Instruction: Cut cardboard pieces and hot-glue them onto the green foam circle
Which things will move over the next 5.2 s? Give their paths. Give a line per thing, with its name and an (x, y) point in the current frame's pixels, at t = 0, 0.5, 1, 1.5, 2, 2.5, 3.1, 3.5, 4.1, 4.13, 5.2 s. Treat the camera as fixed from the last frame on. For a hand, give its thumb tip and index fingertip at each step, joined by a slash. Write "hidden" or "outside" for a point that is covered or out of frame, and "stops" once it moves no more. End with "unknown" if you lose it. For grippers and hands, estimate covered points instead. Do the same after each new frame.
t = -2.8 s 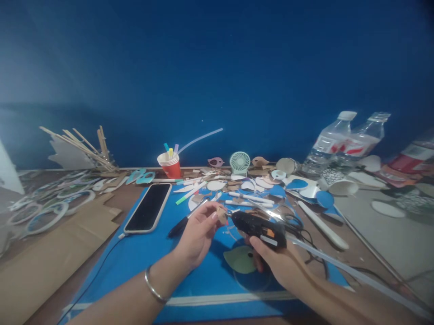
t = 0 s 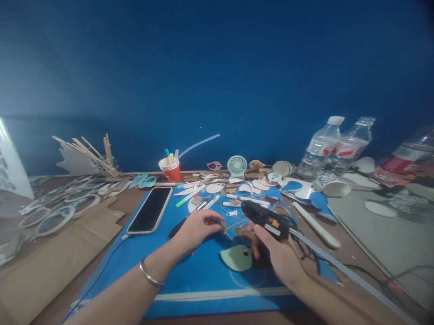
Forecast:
black hot glue gun with glue stick: (267, 220) (268, 219) (254, 221) (240, 214) (239, 214) (241, 215) (243, 217) (244, 217) (247, 221) (247, 222) (241, 228)
small striped cardboard wing piece: (223, 225) (218, 230) stops
left hand: (222, 228)/(227, 221) (214, 226)/(217, 214) (257, 267)/(257, 260) (241, 246)/(245, 243) (241, 247)/(242, 246) (242, 251)/(241, 251) (243, 254)/(243, 257) (244, 255)/(247, 257) (195, 227)/(196, 227) (196, 225)/(197, 224) (215, 236)/(217, 223)
right hand: (255, 224)/(248, 232) (257, 222)/(250, 230) (251, 229)/(239, 233) (265, 207)/(271, 210) (264, 213)/(270, 213) (263, 211)/(268, 208) (264, 216)/(272, 206) (254, 228)/(251, 214) (245, 227)/(249, 240) (244, 228)/(249, 239) (240, 232)/(238, 226)

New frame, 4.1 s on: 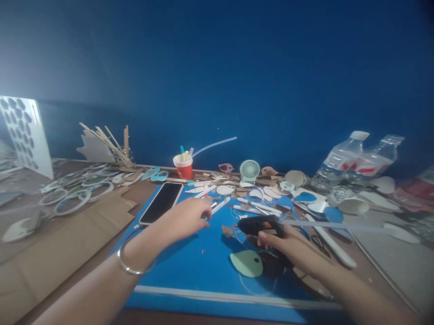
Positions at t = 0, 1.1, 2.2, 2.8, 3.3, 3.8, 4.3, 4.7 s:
black hot glue gun with glue stick: (262, 227) (253, 232) (256, 231) (261, 230) stops
left hand: (209, 223)/(209, 222) (225, 236)/(227, 224) (231, 238)/(233, 223) (232, 233)/(233, 224) (228, 227)/(233, 224) (228, 223)/(230, 226) stops
right hand: (260, 232)/(263, 244) (252, 236)/(249, 229) (256, 235)/(252, 227) (259, 234)/(254, 227) (260, 235)/(257, 227) (261, 235)/(257, 229) stops

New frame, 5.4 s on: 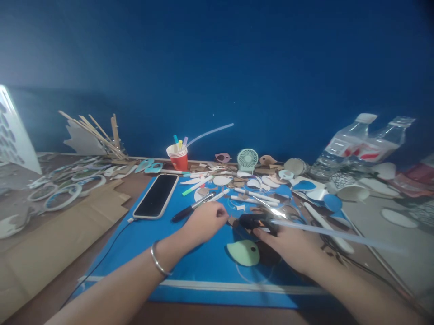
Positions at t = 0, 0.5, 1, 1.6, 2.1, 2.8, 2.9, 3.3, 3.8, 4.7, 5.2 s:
black hot glue gun with glue stick: (258, 222) (257, 223) (256, 226) (256, 228) (255, 229) (262, 219) (266, 209) (269, 202) (279, 198) stops
small striped cardboard wing piece: (232, 220) (231, 219) (232, 220) (232, 221) (233, 221) (232, 222) (231, 220) (228, 211) (243, 213) hidden hidden
left hand: (226, 215)/(226, 220) (226, 219)/(225, 222) (225, 218)/(224, 222) (226, 218)/(224, 222) (227, 219)/(224, 222) (225, 219)/(224, 222) (224, 218)/(223, 221) (220, 205)/(220, 212) (235, 210)/(235, 220) (230, 221)/(238, 219) (232, 222)/(247, 224)
right hand: (257, 224)/(253, 221) (255, 226)/(250, 220) (256, 229)/(250, 220) (256, 231)/(253, 226) (255, 231)/(251, 222) (261, 222)/(258, 218) (265, 218)/(262, 212) (287, 216)/(277, 202) (247, 229)/(246, 206) (254, 211)/(250, 216) (252, 213)/(245, 219)

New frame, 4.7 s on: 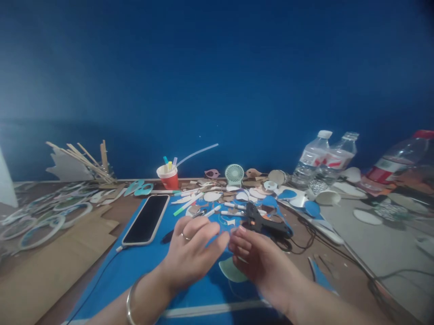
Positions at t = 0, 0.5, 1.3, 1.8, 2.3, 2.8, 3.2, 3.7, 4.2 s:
small striped cardboard wing piece: hidden hidden (214, 209) (223, 231) (223, 233) (223, 233) (224, 236) (223, 239) (223, 234)
green bird-shaped foam cutout: (233, 269) (233, 269) (234, 265) (232, 233) (230, 231) (229, 232) (226, 233) stops
left hand: (219, 239)/(226, 236) (221, 240)/(234, 241) (207, 214)/(210, 204) (217, 235)/(219, 225) (217, 237)/(220, 227) (216, 237)/(219, 227) (218, 234)/(216, 215) (221, 232)/(218, 216) (210, 219)/(215, 215)
right hand: (240, 227)/(238, 232) (238, 229)/(233, 236) (248, 284)/(241, 259) (241, 243)/(230, 223) (237, 242)/(229, 219) (235, 242)/(229, 221) (235, 243)/(229, 223) (233, 249)/(229, 224) (234, 244)/(230, 222)

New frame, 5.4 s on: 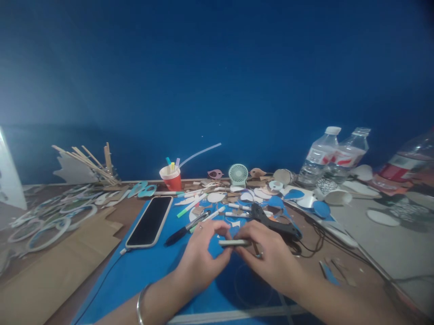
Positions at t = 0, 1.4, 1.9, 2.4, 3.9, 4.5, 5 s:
small striped cardboard wing piece: hidden (232, 239) (233, 238) (233, 243) (229, 242) (223, 233) (224, 233)
green bird-shaped foam cutout: (234, 242) (235, 240) (236, 240) (237, 241) (233, 240) (228, 233) (229, 233)
left hand: (227, 245)/(228, 228) (227, 242)/(225, 227) (227, 243)/(226, 228) (228, 244)/(228, 231) (225, 233)/(221, 219) (228, 236)/(221, 220) (228, 234)/(224, 218)
right hand: (241, 246)/(237, 244) (236, 246)/(231, 241) (236, 243)/(235, 247) (236, 247)/(238, 253) (235, 249)/(235, 253) (236, 248)/(240, 257) (238, 245)/(242, 255)

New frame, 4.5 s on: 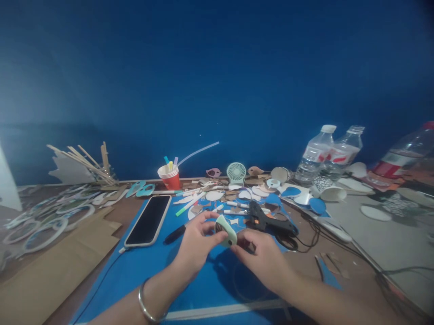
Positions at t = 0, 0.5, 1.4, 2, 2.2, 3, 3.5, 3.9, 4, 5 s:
small striped cardboard wing piece: (221, 230) (222, 230) (224, 233) (223, 234) (226, 233) (226, 236) (224, 238) (223, 240) (223, 240) (225, 236)
green bird-shaped foam cutout: (227, 230) (228, 230) (229, 233) (228, 233) (229, 238) (227, 240) (224, 246) (224, 246) (224, 245) (228, 234)
left hand: (226, 233)/(219, 218) (226, 231)/(222, 215) (226, 231)/(220, 213) (224, 230)/(219, 210) (221, 238)/(219, 218) (220, 240)/(220, 229) (222, 244)/(222, 225) (219, 243)/(224, 233) (220, 243)/(224, 232) (226, 233)/(219, 213)
right hand: (234, 245)/(238, 253) (236, 242)/(240, 251) (236, 244)/(242, 254) (238, 244)/(242, 251) (245, 237)/(241, 240) (245, 244)/(237, 240) (243, 248)/(236, 246) (244, 245)/(236, 244) (244, 246)/(236, 244) (240, 234)/(254, 249)

